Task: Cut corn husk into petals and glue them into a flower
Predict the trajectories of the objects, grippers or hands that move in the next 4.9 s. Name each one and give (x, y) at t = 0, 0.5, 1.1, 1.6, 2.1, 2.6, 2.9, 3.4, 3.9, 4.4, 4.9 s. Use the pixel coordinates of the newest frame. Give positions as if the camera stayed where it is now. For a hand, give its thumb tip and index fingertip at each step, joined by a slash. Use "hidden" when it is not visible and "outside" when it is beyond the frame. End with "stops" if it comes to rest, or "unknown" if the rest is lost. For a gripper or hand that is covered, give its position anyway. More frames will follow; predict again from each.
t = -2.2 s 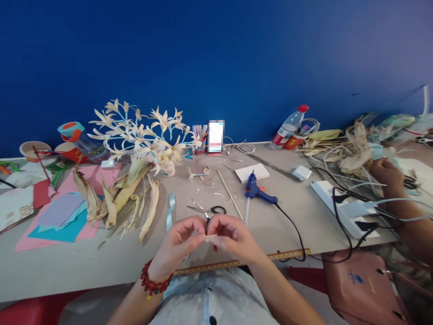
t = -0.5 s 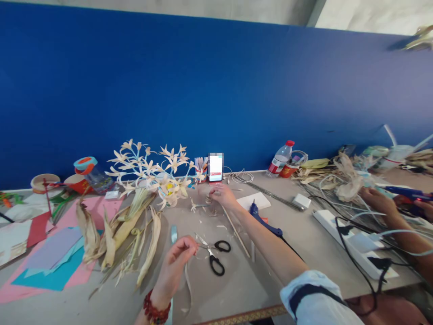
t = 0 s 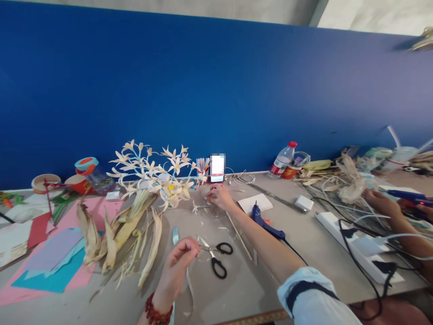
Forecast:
black-handled scissors: (214, 253) (214, 253) (214, 253) (214, 253) (214, 253) (214, 253) (215, 258) (226, 258) (225, 261) (226, 260) (221, 253)
thin pale husk offcut: (190, 288) (190, 288) (190, 288) (190, 288) (190, 288) (190, 288) (192, 293) (184, 254) (168, 220) (170, 224) (170, 224)
left hand: (196, 247)/(194, 255) (195, 248)/(193, 257) (194, 247)/(193, 257) (194, 247)/(194, 257) (198, 252)/(197, 261) (167, 240)/(169, 226) (190, 282)/(187, 285) (177, 263)/(177, 270) (167, 232)/(163, 240) (182, 261)/(187, 264) (199, 271)/(208, 260)
right hand: (208, 196)/(209, 195) (208, 197)/(207, 197) (207, 196)/(206, 197) (210, 198)/(209, 199) (210, 204)/(207, 204) (225, 253)/(220, 252) (218, 273)/(214, 250) (230, 270)/(226, 255) (229, 275)/(225, 260) (227, 274)/(224, 259) (219, 251)/(214, 248)

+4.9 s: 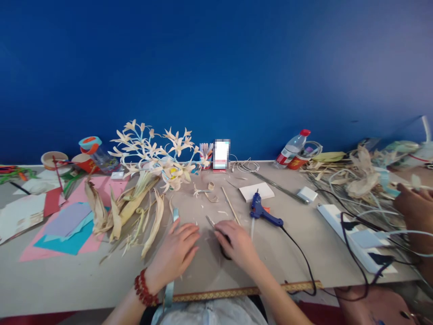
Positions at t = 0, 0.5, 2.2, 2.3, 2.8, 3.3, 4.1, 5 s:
wide yellow-green corn husk piece: hidden hidden hidden hidden hidden hidden (115, 225) (191, 230)
left hand: (196, 248)/(205, 239) (192, 237)/(196, 228) unknown
right hand: (217, 232)/(212, 229) (208, 209)/(206, 205) (219, 237)/(214, 234) (218, 238)/(213, 236) (218, 240)/(214, 240) (217, 243)/(213, 242) (216, 242)/(212, 241) (200, 240)/(202, 243)

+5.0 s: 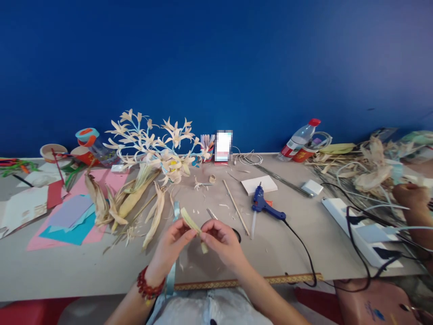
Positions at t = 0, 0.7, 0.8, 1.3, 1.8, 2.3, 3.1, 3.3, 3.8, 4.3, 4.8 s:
wide yellow-green corn husk piece: (191, 224) (199, 228) (199, 228) (197, 229) (197, 232) (127, 212) hidden hidden hidden hidden hidden
narrow yellow-green corn husk strip: hidden hidden hidden hidden hidden (262, 210) (215, 232) (213, 237) (216, 236) (219, 234) (220, 231)
left hand: (194, 227)/(195, 223) (200, 233)/(200, 239) (199, 234)/(200, 239) (197, 237)/(200, 240) (198, 242)/(196, 246) (132, 215)/(130, 218) (212, 234)/(210, 241) (213, 238)/(208, 246) (213, 233)/(210, 242) stops
right hand: (201, 234)/(203, 237) (203, 238)/(208, 240) (204, 239)/(208, 241) (205, 240)/(205, 244) (210, 234)/(210, 239) (262, 213)/(263, 217) (216, 238)/(214, 230) (215, 235)/(214, 237) (220, 230)/(223, 242) (221, 235)/(219, 237) (230, 219)/(237, 232)

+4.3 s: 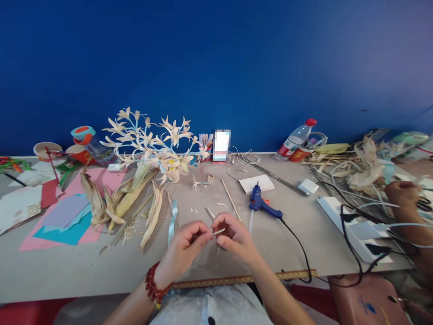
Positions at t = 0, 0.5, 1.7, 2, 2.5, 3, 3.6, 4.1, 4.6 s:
narrow yellow-green corn husk strip: (217, 232) (218, 229) (219, 226) (218, 228) (219, 225) (216, 228) (231, 229) (217, 224) (208, 231)
left hand: (210, 231)/(209, 242) (208, 231)/(208, 240) (205, 233)/(208, 239) (205, 234)/(203, 241) (197, 232)/(195, 239) (185, 236)/(187, 240) (202, 244)/(200, 228) (215, 227)/(213, 230) (203, 224)/(202, 226)
right hand: (219, 233)/(217, 235) (228, 217)/(234, 230) (240, 210)/(241, 218) (237, 213)/(237, 206) (242, 210)/(245, 210) (246, 208)/(251, 222) (238, 213)/(247, 230) (220, 225)/(216, 230) (218, 232)/(213, 236)

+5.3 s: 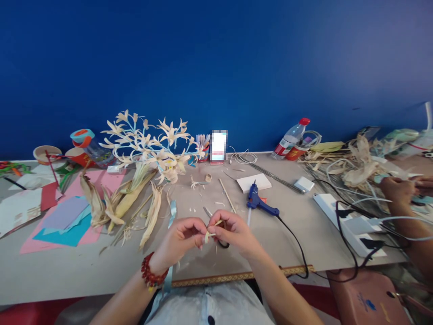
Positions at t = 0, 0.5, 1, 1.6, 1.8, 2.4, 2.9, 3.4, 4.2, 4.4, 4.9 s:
narrow yellow-green corn husk strip: (208, 236) (207, 233) (205, 233) (197, 234) (204, 230) (204, 226) (204, 228) (203, 225) (208, 229) (208, 231) (207, 233)
left hand: (210, 237)/(207, 239) (208, 233)/(205, 233) (197, 222)/(195, 221) (193, 222)/(196, 228) (202, 230)/(201, 233) (197, 223)/(198, 223) (202, 229)/(203, 230) (204, 227)/(202, 227) (208, 231)/(206, 232) (207, 232)/(206, 232) (207, 232)/(204, 235)
right hand: (209, 228)/(212, 230) (213, 230)/(207, 231) (221, 238)/(216, 241) (211, 227)/(205, 232) (210, 227)/(204, 230) (206, 227)/(209, 235) (205, 229)/(213, 240) (207, 230)/(212, 233) (208, 231)/(208, 228) (208, 230)/(211, 232) (212, 231)/(212, 232)

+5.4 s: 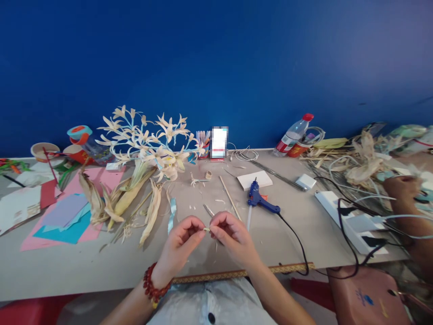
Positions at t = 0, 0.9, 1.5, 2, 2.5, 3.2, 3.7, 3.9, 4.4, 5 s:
left hand: (205, 230)/(203, 232) (201, 228)/(201, 237) (199, 225)/(199, 231) (199, 225)/(198, 231) (204, 225)/(203, 230) (200, 232)/(211, 225) (200, 224)/(201, 228) stops
right hand: (212, 226)/(212, 230) (213, 224)/(213, 228) (219, 220)/(219, 224) (221, 220)/(219, 225) (212, 230)/(204, 224) (212, 225)/(210, 230) (208, 230)/(208, 232) (210, 230)/(209, 235) (212, 227)/(207, 227) (206, 228)/(209, 229)

